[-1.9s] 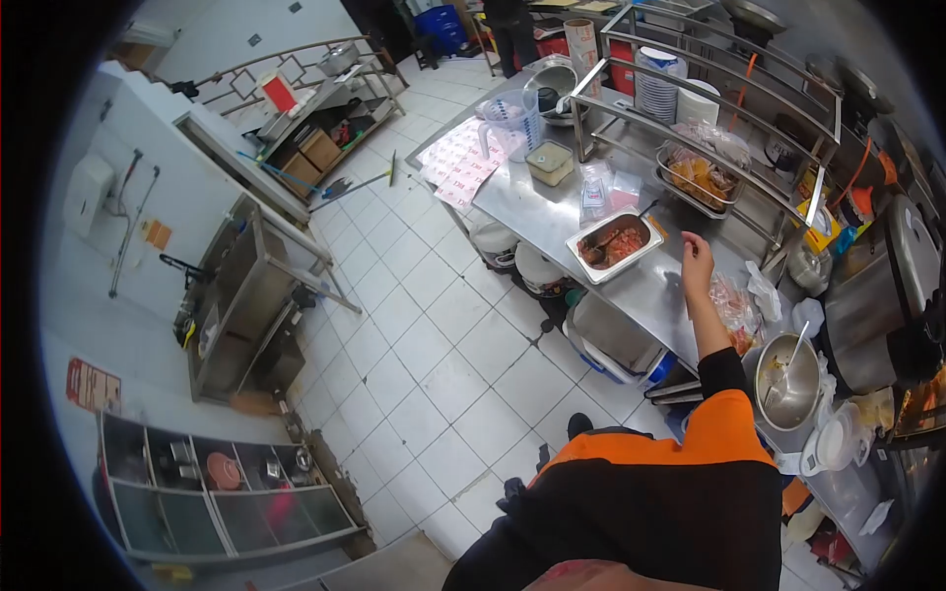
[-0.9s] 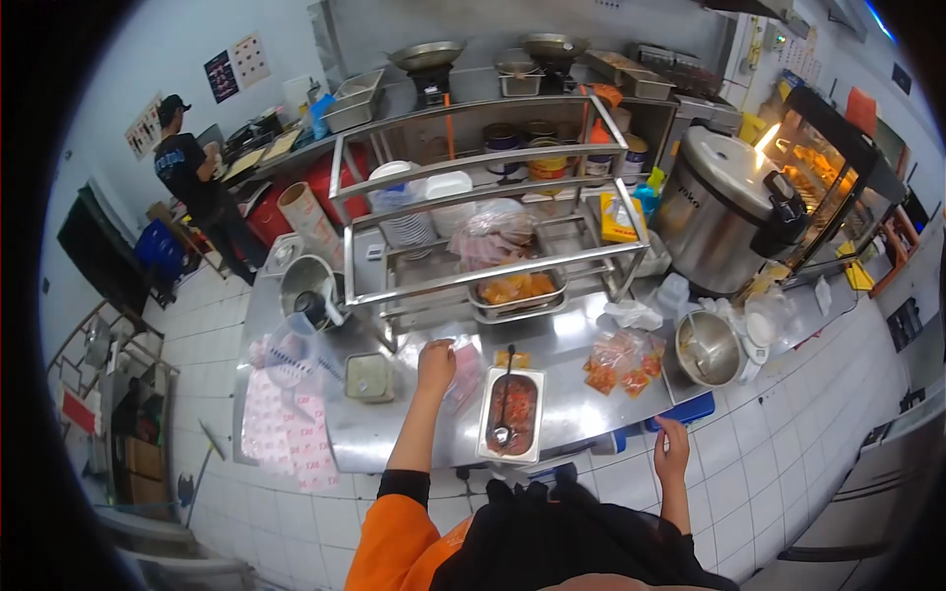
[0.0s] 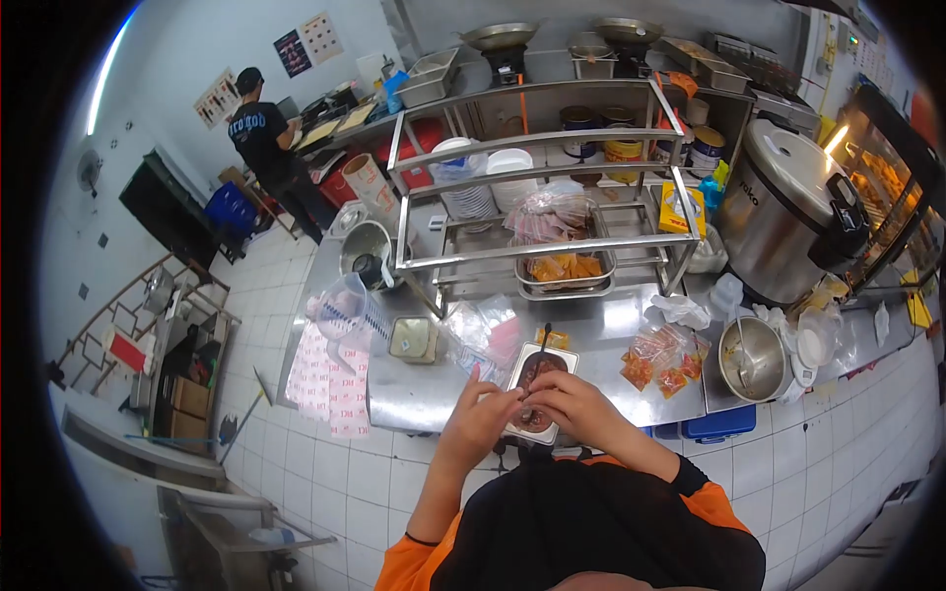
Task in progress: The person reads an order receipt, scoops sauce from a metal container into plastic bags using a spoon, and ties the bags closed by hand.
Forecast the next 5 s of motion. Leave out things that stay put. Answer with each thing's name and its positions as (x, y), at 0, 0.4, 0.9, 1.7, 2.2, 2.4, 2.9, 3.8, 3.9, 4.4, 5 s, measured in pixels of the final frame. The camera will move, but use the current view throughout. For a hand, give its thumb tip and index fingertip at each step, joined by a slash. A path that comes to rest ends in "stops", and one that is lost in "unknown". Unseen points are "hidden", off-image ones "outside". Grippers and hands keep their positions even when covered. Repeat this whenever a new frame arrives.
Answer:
black long-handled spoon: (541, 359) (541, 359) (541, 359) (541, 359) (541, 359) (541, 359) (541, 359) (539, 424) (546, 422) (573, 407) (521, 441)
small clear plastic bag: (525, 402) (539, 394) (522, 420) (519, 426) (523, 443) (525, 450) (461, 429) (459, 434) (454, 434) (467, 435) (454, 440)
left hand: (518, 411)/(521, 397) (538, 424)/(525, 422) (523, 425)/(515, 393) (534, 431)/(508, 390) (547, 462)/(554, 419) (543, 463)/(541, 420) (479, 433)/(449, 403) (446, 431)/(446, 412) (444, 432)/(444, 412) (458, 428)/(461, 408) (447, 431)/(451, 412)
right hand: (539, 408)/(533, 398) (534, 422)/(536, 420) (544, 414)/(550, 414) (528, 441)/(534, 429) (536, 501)/(539, 463) (536, 496)/(536, 461) (542, 360)/(557, 338) (538, 428)/(537, 424) (542, 429)/(540, 426) (590, 396)/(578, 403) (519, 461)/(514, 452)

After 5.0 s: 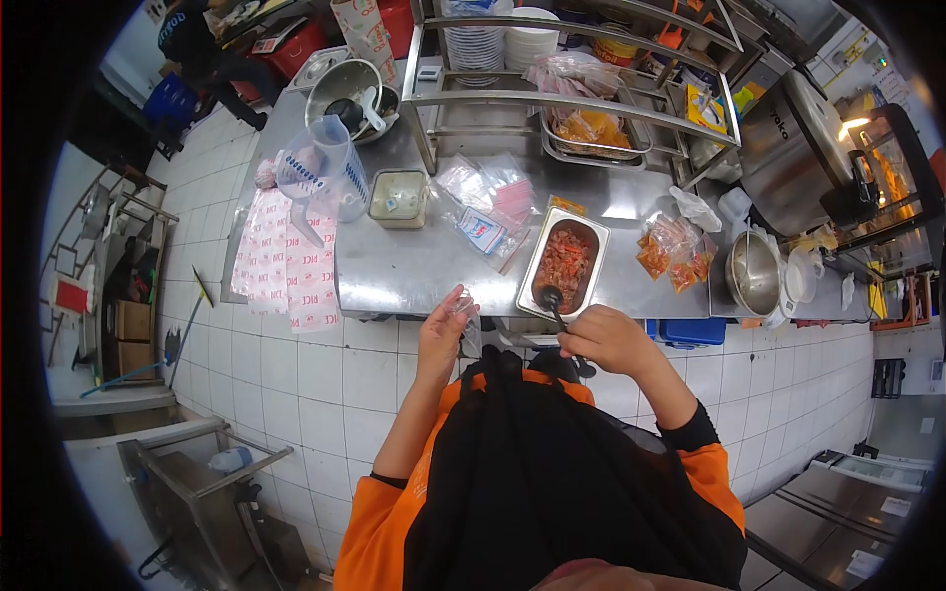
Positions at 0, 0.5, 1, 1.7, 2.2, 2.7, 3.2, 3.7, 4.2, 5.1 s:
black long-handled spoon: (563, 325) (576, 301) (582, 286) (600, 293) (602, 283) (593, 305) (598, 293) (636, 239) (646, 227) (619, 252)
small clear plastic bag: (469, 325) (472, 315) (471, 312) (469, 310) (471, 308) (476, 310) (483, 315) (521, 263) (562, 245) (557, 252)
left hand: (464, 312)/(461, 288) (469, 305)/(468, 283) (471, 306)/(465, 282) (467, 306)/(458, 282) (472, 305)/(462, 281) (477, 309)/(467, 283) (486, 322)/(473, 285) (529, 281)/(522, 234) (578, 258)/(562, 220) (572, 262)/(556, 228)
right hand: (569, 350)/(567, 339) (582, 306)/(584, 302) (594, 290)/(587, 292) (624, 285)/(607, 290) (617, 278)/(605, 282) (614, 298)/(600, 301) (632, 283)/(614, 289) (682, 228)/(663, 235) (668, 214)/(658, 224) (605, 264)/(618, 258)

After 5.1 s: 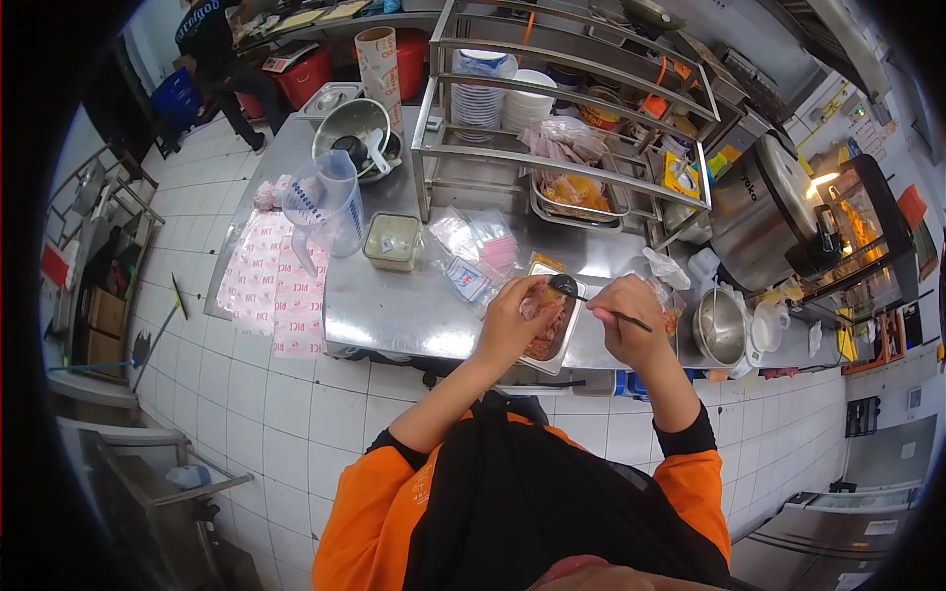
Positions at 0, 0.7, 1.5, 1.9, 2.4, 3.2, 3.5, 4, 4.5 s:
black long-handled spoon: (596, 303) (597, 302) (553, 296) stops
small clear plastic bag: (541, 301) (534, 306) (539, 322) (542, 322) (541, 359) (633, 554) (616, 590) outside (617, 567)
left hand: (554, 311)/(542, 279) (547, 307)/(535, 275) (539, 302)/(537, 284) (540, 314)/(539, 286) (531, 342)/(542, 342) (633, 546)/(639, 544) (618, 587)/(620, 583) outside/(600, 589) (614, 566)/(623, 544)
right hand: (586, 310)/(598, 304) (602, 305)/(606, 302) (567, 327)/(558, 299) (569, 313)/(564, 299) (555, 349)/(567, 337) (640, 555)/(647, 555) (620, 585)/(627, 583) outside (630, 567)/(635, 563)

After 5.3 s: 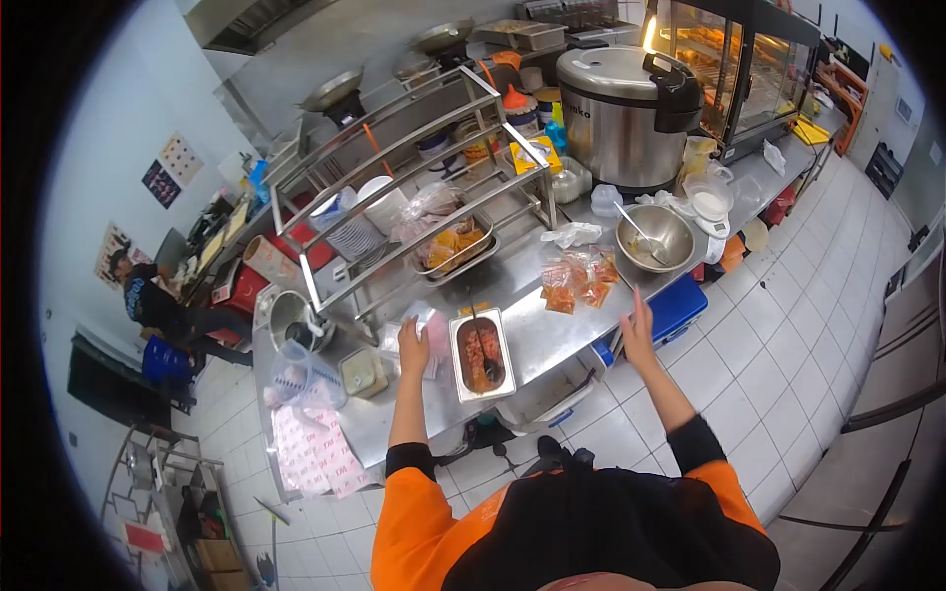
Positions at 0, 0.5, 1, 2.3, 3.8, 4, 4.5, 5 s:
small clear plastic bag: hidden (398, 320) (537, 393) (623, 467) (650, 455) (643, 465) (629, 452) (614, 438)
left hand: (423, 328)/(415, 319) (405, 316)/(401, 315) (523, 390)/(519, 390) (618, 460)/(622, 469) (651, 456)/(636, 436) (646, 470)/(630, 451) (639, 471)/(623, 443) (627, 442)/(616, 419)
right hand: (623, 320)/(637, 294) (632, 472)/(636, 464) (608, 356)/(593, 353) (624, 456)/(623, 453) (663, 460)/(648, 462) (654, 473)/(633, 474) (636, 482)/(626, 478) (628, 432)/(618, 434)

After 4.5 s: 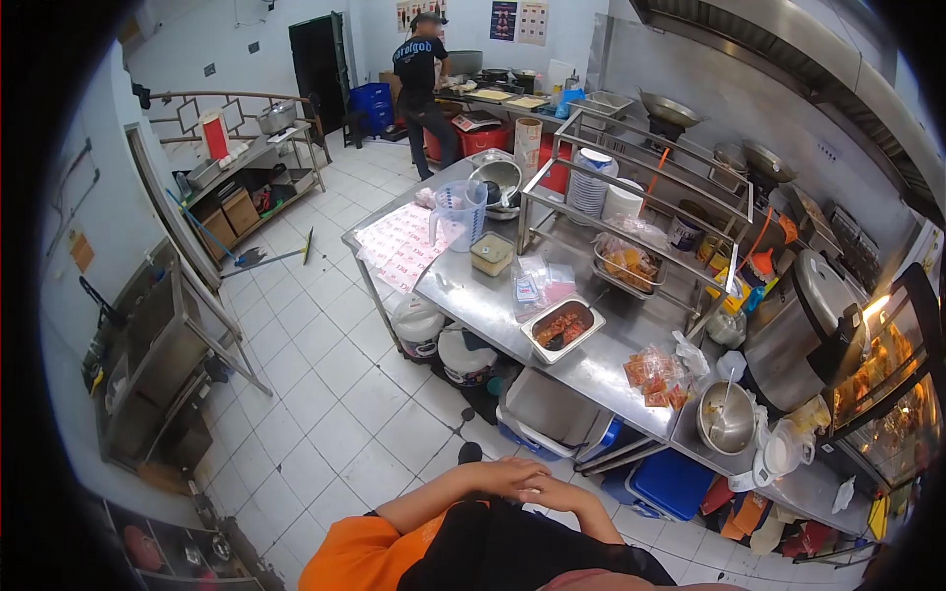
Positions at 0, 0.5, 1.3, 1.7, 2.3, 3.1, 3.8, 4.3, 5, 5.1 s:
black long-handled spoon: (569, 328) (569, 328) (569, 328) (576, 320) (564, 347) (564, 346) (579, 359) (557, 351) (583, 362) (582, 358)
small clear plastic bag: (546, 476) (554, 455) (496, 306) (498, 280) (508, 302) (492, 317) (491, 314) (494, 311) (485, 310) (484, 307)
left hand: (528, 498)/(549, 471) (554, 469)/(570, 452) (501, 318)/(506, 292) (499, 278)/(503, 266) (512, 300)/(518, 293) (496, 304)/(504, 305) (491, 302)/(500, 303) (497, 298)/(505, 298) (488, 297)/(496, 295) (485, 296)/(493, 295)
right hand: (518, 497)/(515, 492) (566, 462)/(559, 457) (603, 328)/(609, 322) (578, 299)/(587, 297) (558, 334)/(560, 327) (561, 334)/(563, 332) (587, 346)/(582, 345) (557, 340)/(557, 337) (597, 352)/(592, 352) (594, 349)/(589, 348)

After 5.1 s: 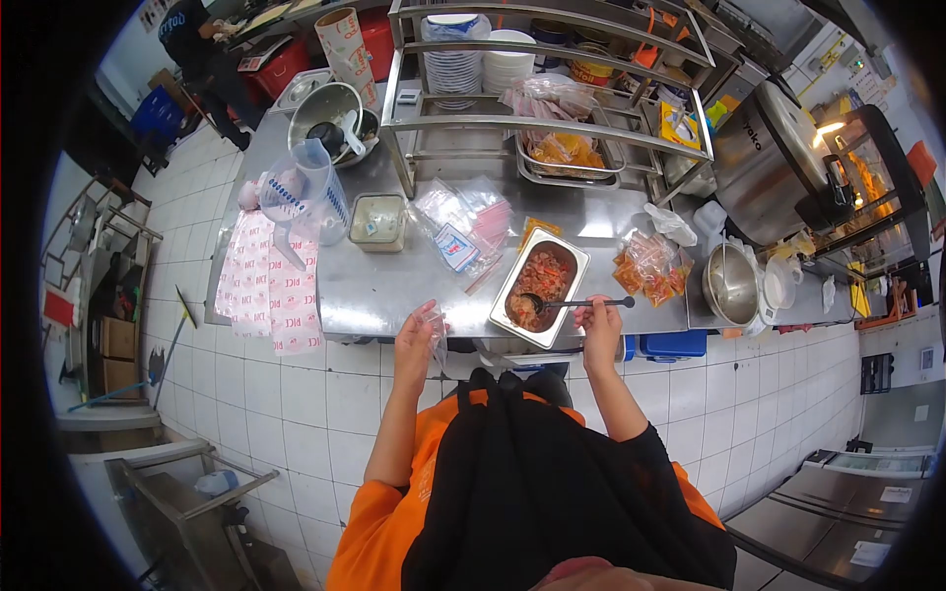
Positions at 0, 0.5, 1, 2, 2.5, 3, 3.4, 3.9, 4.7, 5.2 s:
black long-handled spoon: (573, 303) (564, 323) (543, 324) (584, 287) (586, 276) (594, 259) (577, 277) (584, 266) (581, 278) (579, 288)
small clear plastic bag: (436, 332) (438, 335) (462, 334) (452, 324) (444, 317) (449, 299) (464, 296) (467, 294) (483, 291) (470, 295)
left hand: (429, 322)/(432, 302) (433, 324)/(435, 305) (454, 321)/(459, 305) (449, 322)/(442, 295) (456, 323)/(439, 288) (470, 311)/(451, 271) (483, 310)/(463, 267) (487, 313)/(467, 265) (500, 314)/(482, 266) (483, 318)/(464, 272)
right hand: (595, 300)/(587, 300) (566, 329)/(566, 325) (550, 327)/(548, 325) (613, 286)/(605, 286) (607, 273)/(598, 275) (619, 257)/(610, 259) (602, 267)/(593, 270) (615, 258)/(605, 261) (608, 270)/(599, 273) (605, 278)/(599, 281)

